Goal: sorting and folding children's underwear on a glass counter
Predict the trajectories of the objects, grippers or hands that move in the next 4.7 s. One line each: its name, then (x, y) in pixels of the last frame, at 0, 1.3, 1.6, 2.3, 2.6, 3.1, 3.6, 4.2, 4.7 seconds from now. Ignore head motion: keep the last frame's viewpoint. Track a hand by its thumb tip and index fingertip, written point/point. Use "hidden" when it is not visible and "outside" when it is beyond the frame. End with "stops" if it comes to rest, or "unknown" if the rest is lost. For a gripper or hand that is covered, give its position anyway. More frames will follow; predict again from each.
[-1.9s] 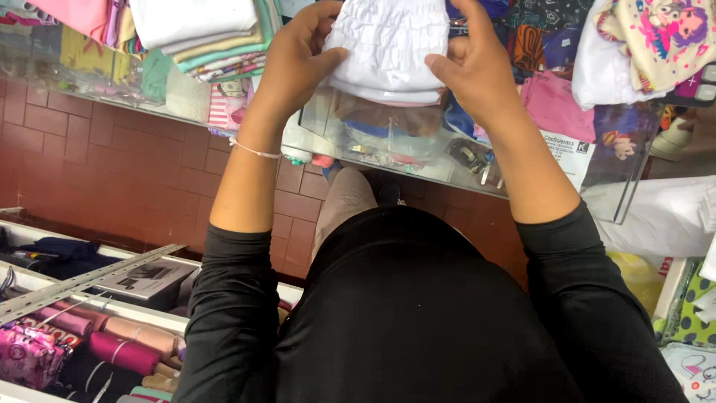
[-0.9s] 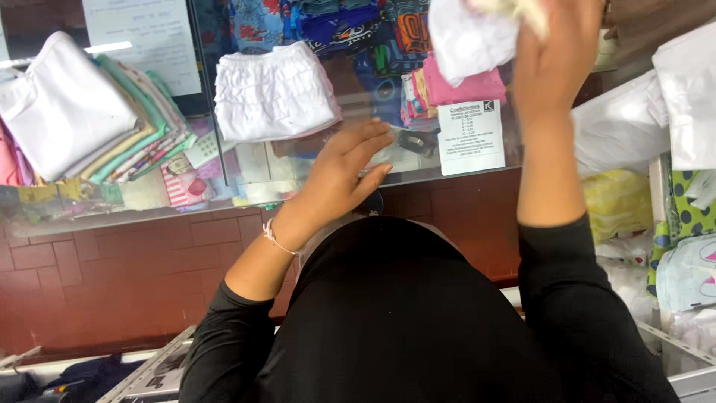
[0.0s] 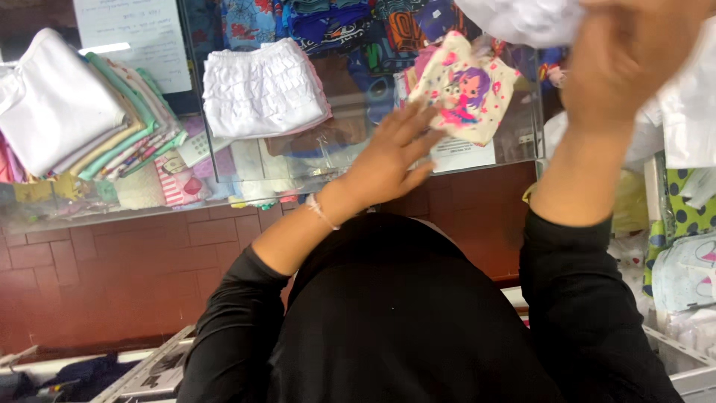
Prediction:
white ruffled underwear: hidden (308, 119) (316, 116) (335, 154) (323, 119) (285, 138) (185, 85) (186, 58) (186, 58)
cream cartoon-print underwear: (465, 90) (465, 88) (465, 88) (465, 88) (465, 88) (465, 88) (465, 88) (453, 95) (420, 124)
left hand: (430, 165)/(442, 134) (289, 187)/(287, 171) (306, 173)/(299, 152) (320, 190)/(327, 178) (311, 131)/(290, 109) (293, 151)/(267, 115) (196, 93)/(160, 74) (318, 106)/(301, 68) (395, 118)/(401, 76)

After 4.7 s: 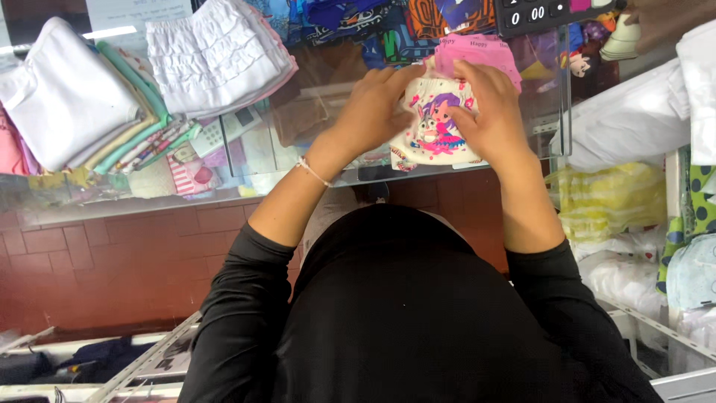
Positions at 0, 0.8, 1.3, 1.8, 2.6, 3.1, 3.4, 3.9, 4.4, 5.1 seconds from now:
cream cartoon-print underwear: (439, 121) (478, 85) (469, 42) (467, 1) (407, 73) (410, 95) (408, 129) (398, 91) stops
left hand: (413, 115)/(421, 71) (417, 103)/(387, 90) (386, 17)/(392, 17) (319, 23)/(327, 14) (391, 134)/(409, 121) (374, 191)/(394, 149) (380, 179)/(390, 173) (360, 99)/(352, 61) (418, 164)/(412, 113) (416, 164)/(413, 113)
right hand: (445, 107)/(458, 63) (509, 103)/(525, 74) (584, 36)/outside unknown

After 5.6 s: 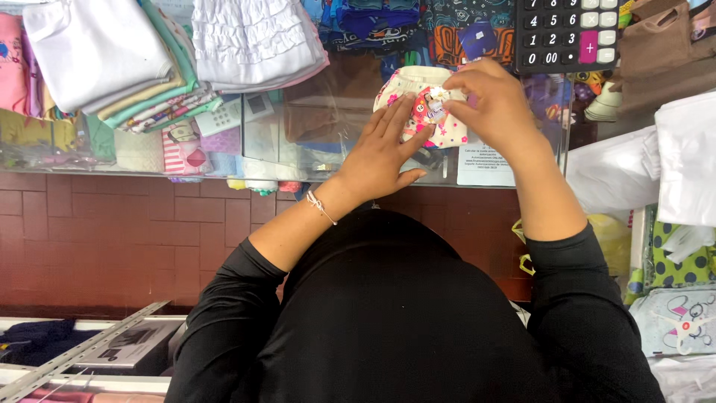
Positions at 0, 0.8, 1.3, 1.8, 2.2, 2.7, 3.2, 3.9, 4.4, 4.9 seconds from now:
right hand: (446, 103)/(448, 90) (441, 107)/(451, 108) (443, 101)/(444, 88) (454, 114)/(447, 107) (437, 108)/(445, 96) (441, 104)/(444, 90) (441, 107)/(445, 101) (448, 108)/(451, 110) (451, 104)/(462, 103) (448, 102)/(449, 101)

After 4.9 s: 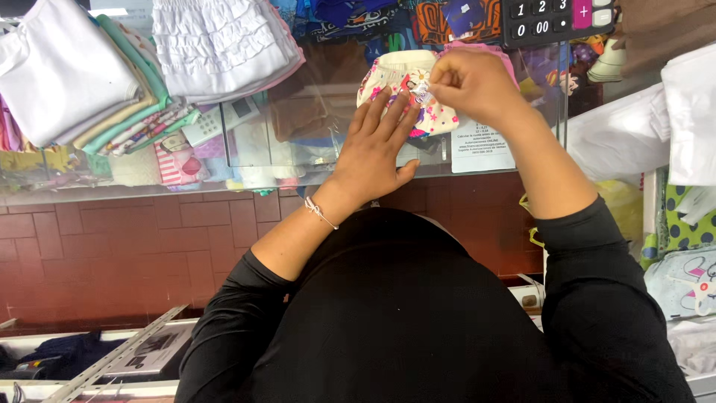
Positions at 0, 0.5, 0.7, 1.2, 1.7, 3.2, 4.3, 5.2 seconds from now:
cream cartoon-print underwear: (406, 94) (405, 93) (406, 95) (407, 95) (406, 95) (411, 98) (216, 45) (285, 53)
left hand: (418, 162)/(417, 106) (417, 161)/(416, 105) (417, 162)/(415, 105) (417, 162)/(417, 108) (416, 164)/(416, 107) (348, 115)/(343, 86) (188, 53)/(167, 31) (262, 43)/(250, 16)
right hand: (433, 89)/(434, 88) (437, 84)/(438, 92) (485, 62)/(492, 66) (546, 103)/(545, 100) (553, 99)/(554, 102) (567, 102)/(561, 94) (220, 24)/outside (287, 47)/outside

